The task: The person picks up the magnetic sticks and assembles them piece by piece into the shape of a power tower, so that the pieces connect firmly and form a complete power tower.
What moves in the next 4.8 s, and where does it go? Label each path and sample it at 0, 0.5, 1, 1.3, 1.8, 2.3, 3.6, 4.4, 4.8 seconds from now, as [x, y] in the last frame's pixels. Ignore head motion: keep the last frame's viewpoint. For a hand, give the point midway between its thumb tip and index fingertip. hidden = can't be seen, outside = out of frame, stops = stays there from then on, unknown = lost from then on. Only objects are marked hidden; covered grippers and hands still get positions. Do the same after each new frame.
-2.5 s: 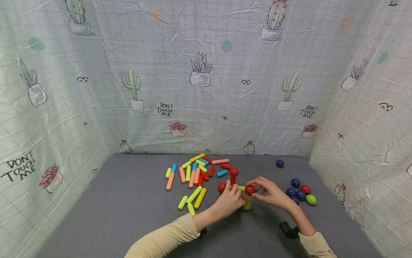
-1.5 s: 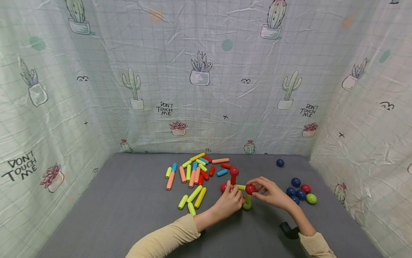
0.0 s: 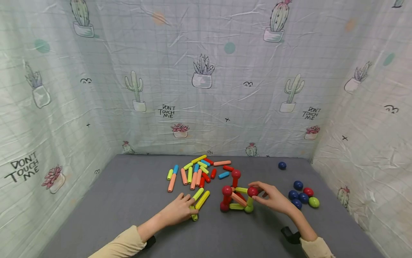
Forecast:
magnetic stick and ball tower: [238, 196] [238, 196] [239, 196] [239, 196] [239, 196] [238, 196] [236, 196] [228, 198] [228, 197]
short lime magnetic stick: [194, 214] [201, 207] [209, 197] [236, 194] [242, 192] [241, 192] [222, 187] stops
left hand: [194, 216] [196, 216] [209, 200] [235, 198] [240, 196] [240, 193] [214, 191] [213, 188] [210, 185]

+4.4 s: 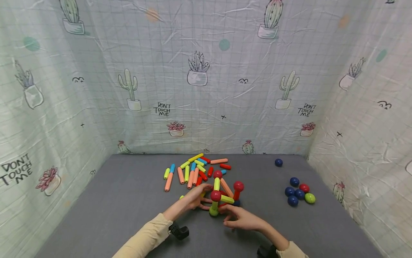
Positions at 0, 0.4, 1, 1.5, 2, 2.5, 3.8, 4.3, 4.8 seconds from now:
short red magnetic stick: [225, 166] [225, 166] [225, 166] [224, 167] [229, 171] hidden [226, 191] [229, 190] [230, 191]
short blue magnetic stick: [223, 172] [223, 172] [223, 172] [223, 172] [223, 172] [232, 175] [239, 171] stops
left hand: [210, 186] [206, 184] [213, 195] [214, 196] [214, 196] [216, 195] [220, 195] stops
right hand: [221, 217] [244, 190] [235, 168] [224, 168] [229, 172] [236, 178] [225, 194] [237, 188] [238, 190]

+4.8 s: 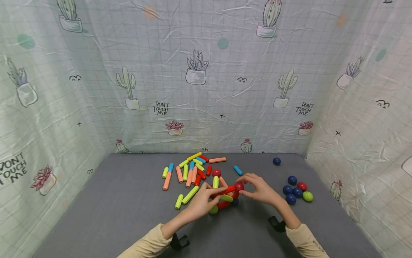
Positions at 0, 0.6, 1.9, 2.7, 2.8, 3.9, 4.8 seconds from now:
short red magnetic stick: [229, 190] [227, 190] [218, 177] stops
short blue magnetic stick: [238, 171] [238, 171] [238, 171] [237, 170] [237, 170] [229, 185] [232, 189]
left hand: [222, 194] [214, 191] [209, 176] [213, 186] [213, 186] [218, 186] [220, 188]
right hand: [237, 189] [237, 187] [246, 165] [238, 171] [238, 171] [228, 187] [239, 184]

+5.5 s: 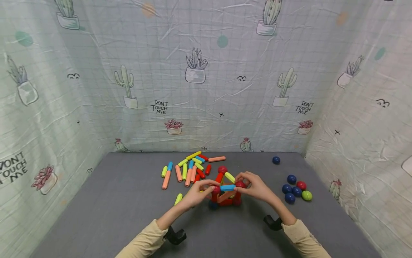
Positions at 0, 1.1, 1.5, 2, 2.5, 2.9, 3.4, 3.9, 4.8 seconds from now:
short lime magnetic stick: [178, 199] [178, 198] [190, 189] [206, 176] [223, 161] stops
short red magnetic stick: [197, 178] [197, 178] [197, 178] [197, 178] [197, 178] [197, 178] [197, 178] [197, 182] [215, 177]
left hand: [216, 187] [181, 200] [183, 184] [220, 155] [224, 159] [203, 167] [195, 177] [197, 183] [215, 177]

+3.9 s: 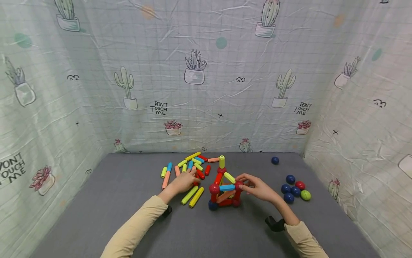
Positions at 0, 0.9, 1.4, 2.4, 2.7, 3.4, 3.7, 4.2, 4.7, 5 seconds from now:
short red magnetic stick: [196, 183] [215, 178] stops
short red magnetic stick: [200, 174] [200, 174] [200, 174] [202, 179] [206, 171] [237, 169] [239, 176] stops
left hand: [196, 183] [214, 177] [201, 171] [203, 180] [206, 174] [235, 167] [238, 173] [227, 165] [213, 180] [214, 180]
right hand: [236, 184] [239, 184] [239, 184] [239, 184] [239, 184] [238, 184] [239, 185] [241, 186] [270, 181] [278, 187]

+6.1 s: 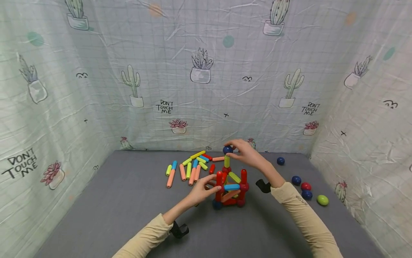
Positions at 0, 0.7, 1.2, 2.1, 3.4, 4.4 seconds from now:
dark blue magnetic ball: [281, 161] [279, 163] [278, 164] [264, 146] [248, 167] [248, 167]
dark blue magnetic ball: [296, 181] [296, 181] [296, 181] [296, 181] hidden [285, 171]
right hand: [225, 152] [271, 152] [274, 160] [264, 147] [286, 166] [282, 172]

